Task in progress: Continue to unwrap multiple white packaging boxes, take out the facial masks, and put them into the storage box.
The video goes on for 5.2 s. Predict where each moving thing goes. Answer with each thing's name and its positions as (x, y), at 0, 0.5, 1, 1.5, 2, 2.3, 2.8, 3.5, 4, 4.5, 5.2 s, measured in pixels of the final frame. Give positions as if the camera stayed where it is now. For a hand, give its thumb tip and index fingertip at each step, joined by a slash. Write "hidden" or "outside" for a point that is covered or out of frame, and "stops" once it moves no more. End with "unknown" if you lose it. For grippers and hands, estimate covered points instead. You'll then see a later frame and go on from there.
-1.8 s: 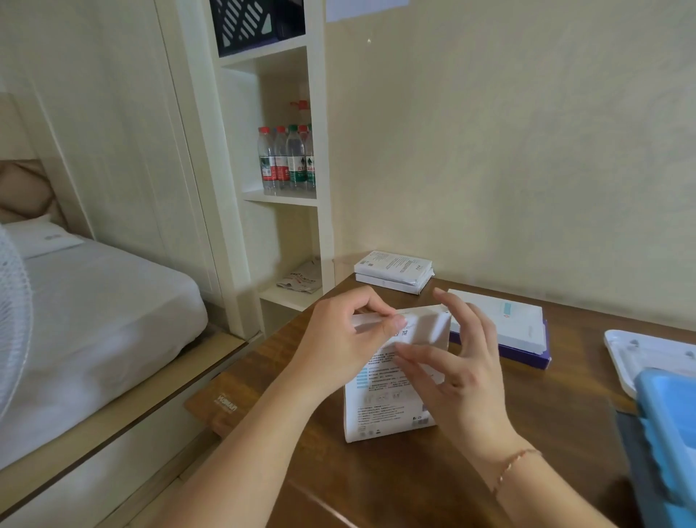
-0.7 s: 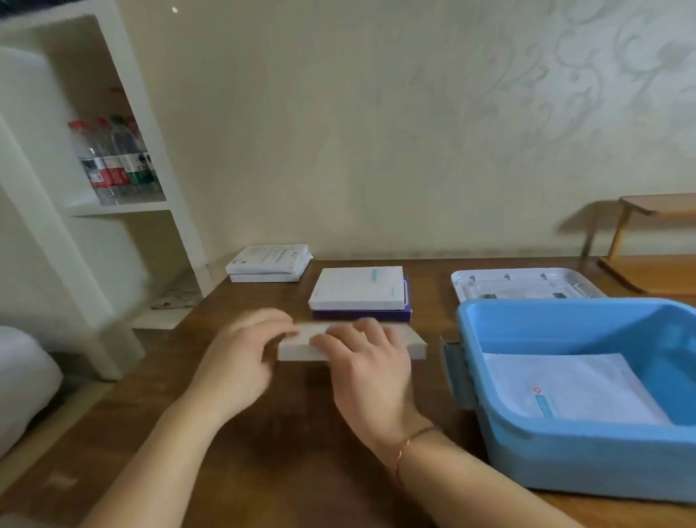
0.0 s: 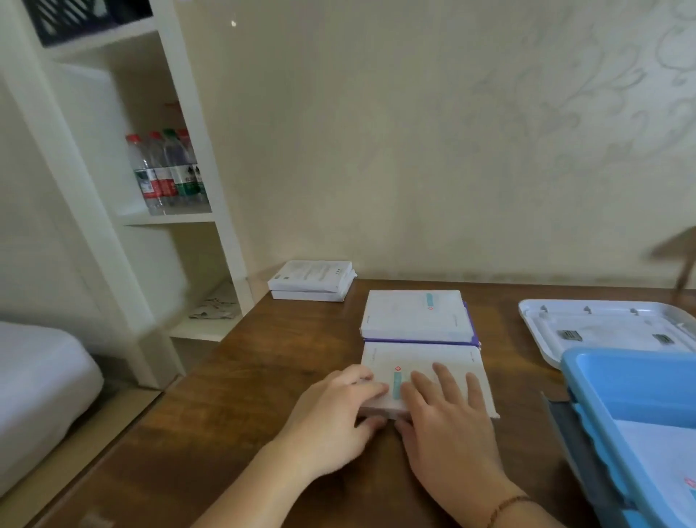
white facial mask carton: (426, 376) (411, 367) stops
white facial mask carton: (312, 275) (312, 275) (310, 276) (251, 348) (236, 445) (347, 459) outside outside stops
left hand: (385, 406)/(392, 367) (312, 308)/(309, 272) (304, 286)/(313, 271) (231, 399)/(251, 362) (192, 412)/(193, 370) (294, 412)/(275, 366) (294, 440)/(362, 422) (322, 428)/(381, 430) (316, 415)/(376, 429) (332, 425)/(394, 443) (347, 410)/(408, 438)
right hand: (390, 438)/(396, 401) (296, 441)/(301, 414) (293, 363)/(301, 376) (287, 376)/(290, 317) (264, 471)/(283, 409) (325, 512)/(345, 413) (391, 494)/(396, 444) (399, 419)/(402, 407) (400, 417)/(400, 410) (413, 419)/(407, 406) (424, 432)/(420, 416)

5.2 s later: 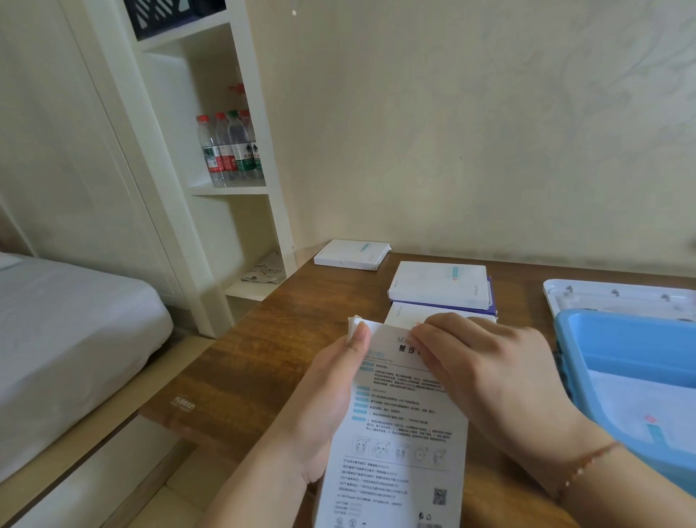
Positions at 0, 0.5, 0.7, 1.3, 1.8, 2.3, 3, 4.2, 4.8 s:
white facial mask carton: (400, 427) (402, 427) (402, 425) (408, 427) (417, 421) (422, 422) (407, 411) (396, 406) (369, 398)
left hand: (366, 323)/(410, 352) (368, 327)/(411, 356) (369, 327)/(407, 354) (376, 322)/(419, 351) (411, 370)/(418, 353) (411, 378)/(426, 354) (401, 372)/(406, 346) (393, 390)/(359, 336) (366, 417)/(344, 386)
right hand: (424, 352)/(423, 341) (427, 341)/(426, 340) (417, 340)/(420, 340) (460, 327)/(452, 347) (426, 314)/(446, 329) (424, 348)/(420, 372) (442, 353)/(432, 333) (431, 292)/(414, 316) (398, 389)/(406, 417)

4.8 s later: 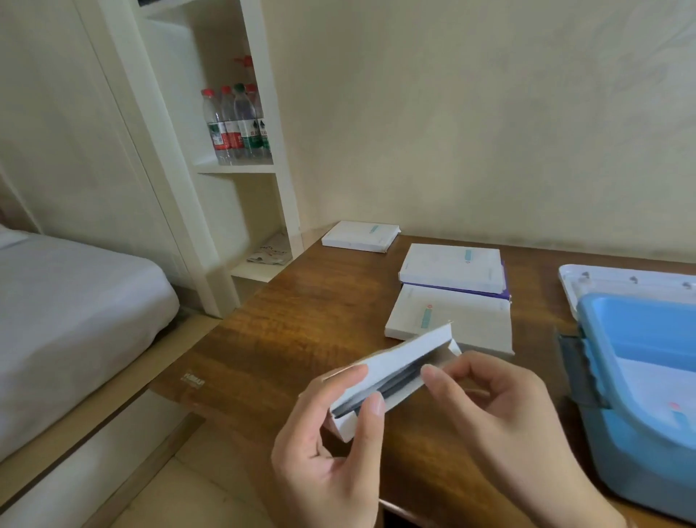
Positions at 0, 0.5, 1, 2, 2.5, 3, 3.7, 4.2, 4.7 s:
white facial mask carton: (389, 379) (358, 368) (344, 366) (315, 347) stops
white facial mask sachet: hidden hidden hidden (481, 418) outside outside outside outside outside
left hand: (386, 397)/(363, 366) (394, 416)/(396, 370) (404, 424)/(396, 368) (506, 346)/(507, 288) (677, 231)/(666, 214) outside outside outside outside
right hand: (418, 370)/(425, 399) (391, 387)/(383, 396) (399, 387)/(394, 412) (523, 395)/(508, 426) outside outside outside outside outside

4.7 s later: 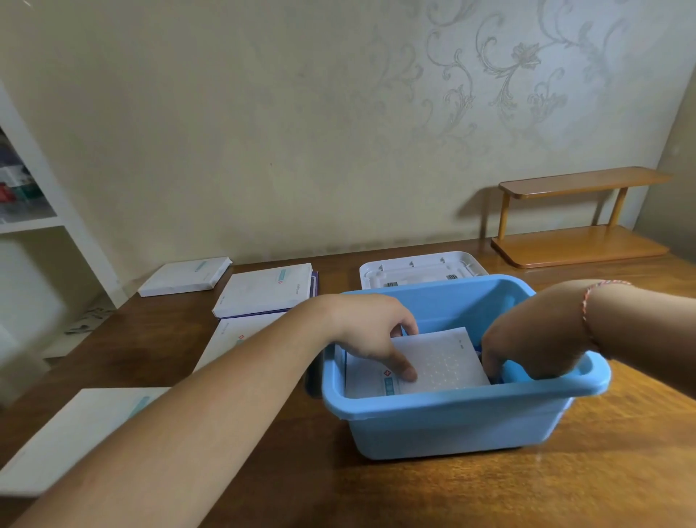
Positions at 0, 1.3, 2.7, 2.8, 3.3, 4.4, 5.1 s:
white facial mask sachet: hidden hidden hidden hidden hidden (199, 442) (263, 328)
left hand: (420, 372)/(421, 341) (180, 439)/(168, 392) (75, 443)/(91, 452) (86, 441)/(98, 448) (86, 434)/(106, 440) (154, 403)/(161, 371) (232, 320)/(249, 292)
right hand: (512, 376)/(478, 381) (141, 455)/(136, 454) (143, 425)/(155, 448) (141, 426)/(158, 437) (136, 425)/(145, 423) (224, 395)/(198, 402) (272, 391)/(270, 390)

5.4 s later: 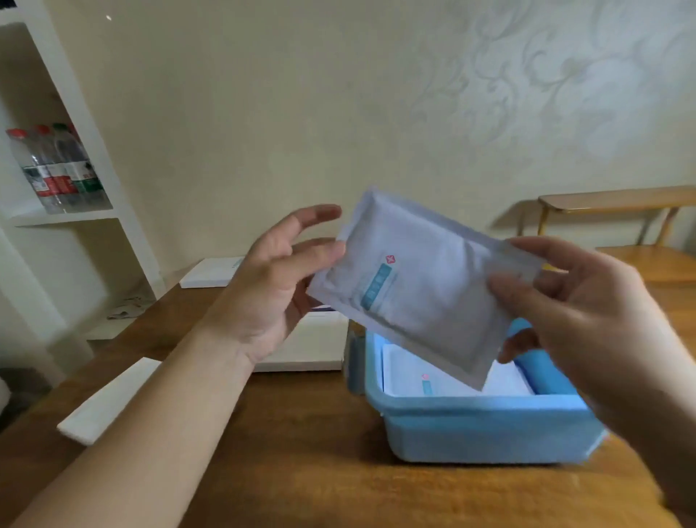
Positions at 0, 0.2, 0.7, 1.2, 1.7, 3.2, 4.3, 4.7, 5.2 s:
white facial mask carton: (114, 401) (114, 401) (114, 401) (114, 401) (141, 401) (122, 430) (134, 399) stops
white facial mask sachet: (424, 285) (464, 317) (456, 364) stops
white facial mask sachet: hidden hidden hidden hidden hidden hidden (281, 457) (356, 333) (458, 299)
left hand: (346, 249)/(344, 213) (403, 271)/(403, 233) (403, 313)/(402, 320) (429, 333)/(424, 311) (252, 416)/(232, 385) (174, 420)/(179, 424) (304, 408)/(316, 397) (327, 297)/(342, 287) (374, 247)/(370, 218)
right hand: (490, 273)/(485, 263) (510, 289)/(499, 277) (493, 376)/(472, 334) (483, 386)/(457, 332) (231, 425)/(226, 420) (194, 425)/(201, 418) (313, 442)/(302, 410) (341, 422)/(353, 395) (508, 279)/(495, 262)

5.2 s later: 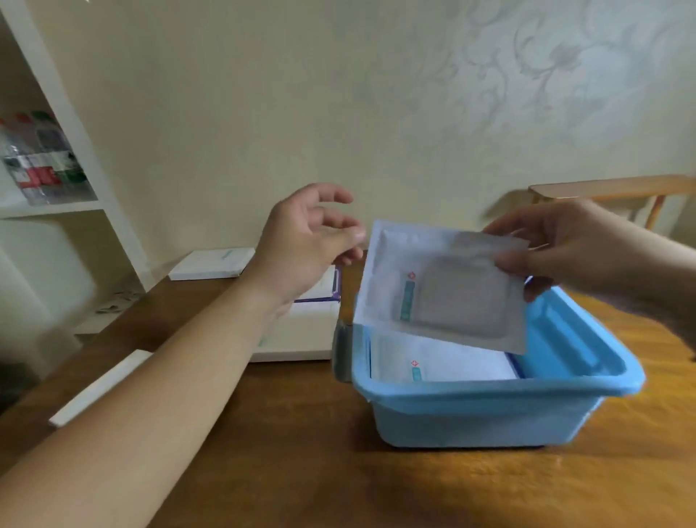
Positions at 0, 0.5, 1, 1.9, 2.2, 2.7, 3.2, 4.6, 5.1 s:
white facial mask carton: (103, 386) (103, 386) (103, 386) (95, 402) (95, 399) (106, 396) (123, 392) (230, 382) (230, 382)
white facial mask sachet: (444, 285) (441, 349) (441, 354) (421, 352) (421, 352) (421, 352) (421, 352) (421, 352) hidden
white facial mask sachet: hidden hidden hidden hidden hidden (179, 417) (214, 440) (430, 278) (445, 342)
left hand: (359, 233)/(355, 204) (414, 337)/(423, 308) (421, 335)/(421, 307) (154, 404)/(156, 410) (128, 392)/(139, 405) (137, 398)/(143, 405) (193, 413)/(187, 391) (377, 223)/(381, 185) (395, 296)/(395, 298)
right hand: (494, 265)/(480, 248) (459, 336)/(449, 321) (458, 356)/(446, 313) (193, 424)/(182, 405) (149, 429)/(135, 400) (181, 432)/(168, 422) (236, 472)/(224, 446) (485, 256)/(479, 262) (469, 308)/(460, 310)

